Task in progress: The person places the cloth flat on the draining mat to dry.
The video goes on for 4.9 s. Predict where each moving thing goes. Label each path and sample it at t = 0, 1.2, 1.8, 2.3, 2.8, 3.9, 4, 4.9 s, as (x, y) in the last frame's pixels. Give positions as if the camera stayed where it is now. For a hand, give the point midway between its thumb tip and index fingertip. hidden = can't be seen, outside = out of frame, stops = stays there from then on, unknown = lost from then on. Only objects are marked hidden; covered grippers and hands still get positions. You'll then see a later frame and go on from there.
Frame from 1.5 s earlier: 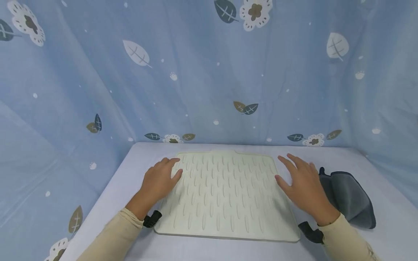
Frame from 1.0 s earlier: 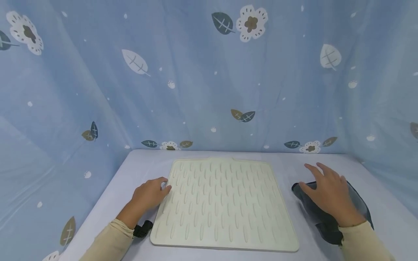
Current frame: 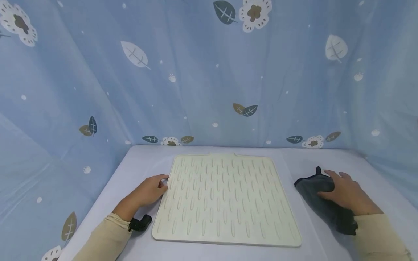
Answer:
grey and pink cloth: (323, 202) (317, 198) (312, 195) (311, 191) (303, 189) (254, 174) (248, 170) (222, 174)
right hand: (324, 185) (320, 184) (312, 178) (309, 173) (305, 170) (268, 158) (265, 158) (233, 163)

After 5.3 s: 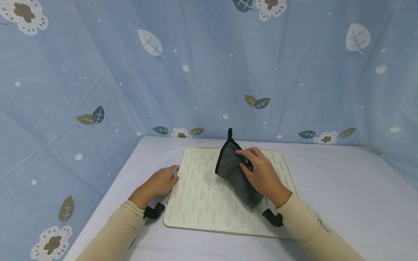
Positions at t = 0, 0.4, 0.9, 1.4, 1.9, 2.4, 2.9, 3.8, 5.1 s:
grey and pink cloth: (239, 174) (237, 181) (238, 179) (241, 178) (241, 179) (241, 178) (242, 178) (242, 178) (233, 181)
left hand: (176, 173) (176, 173) (177, 172) (177, 172) (177, 173) (177, 172) (196, 168) (218, 171) (202, 172)
right hand: (237, 160) (235, 169) (235, 170) (248, 171) (257, 179) (264, 181) (266, 181) (264, 174) (265, 180)

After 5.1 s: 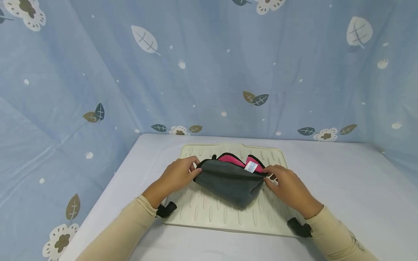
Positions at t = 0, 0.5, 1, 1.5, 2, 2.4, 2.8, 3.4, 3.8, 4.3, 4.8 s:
left hand: (200, 171) (193, 168) (188, 170) (187, 172) (183, 169) (186, 168) (194, 169) (192, 181) (193, 185) (199, 187) (198, 193)
right hand: (264, 179) (261, 180) (258, 185) (258, 190) (258, 186) (256, 189) (253, 191) (254, 204) (253, 193) (255, 197) (258, 204)

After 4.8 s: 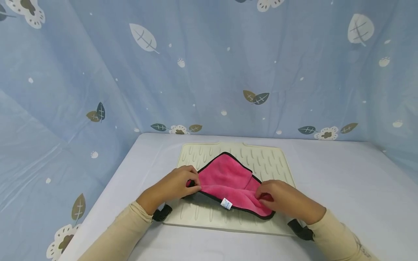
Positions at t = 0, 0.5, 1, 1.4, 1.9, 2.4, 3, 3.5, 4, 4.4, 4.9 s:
left hand: (198, 193) (208, 180) (228, 159) (229, 161) (220, 148) (203, 138) (196, 147) (196, 150) (208, 168) (213, 190) (212, 198)

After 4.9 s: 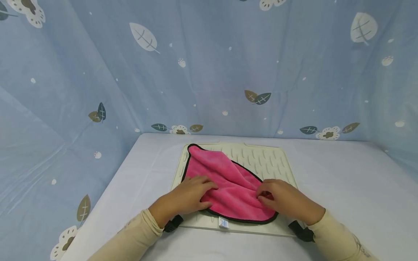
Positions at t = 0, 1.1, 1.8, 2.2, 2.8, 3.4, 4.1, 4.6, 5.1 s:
right hand: (258, 202) (238, 166) (237, 170) (250, 164) (267, 161) (263, 159) (259, 154) (264, 146) (265, 147)

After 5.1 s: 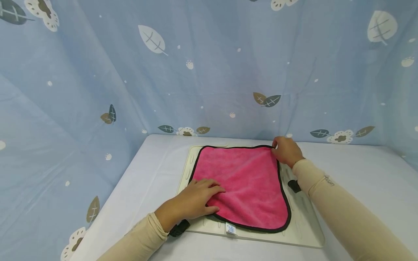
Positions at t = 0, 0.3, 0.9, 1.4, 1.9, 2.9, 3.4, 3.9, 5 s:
right hand: (273, 150) (272, 153) (272, 151) (273, 165) (274, 193) (268, 237) (272, 239) (274, 235) (276, 228)

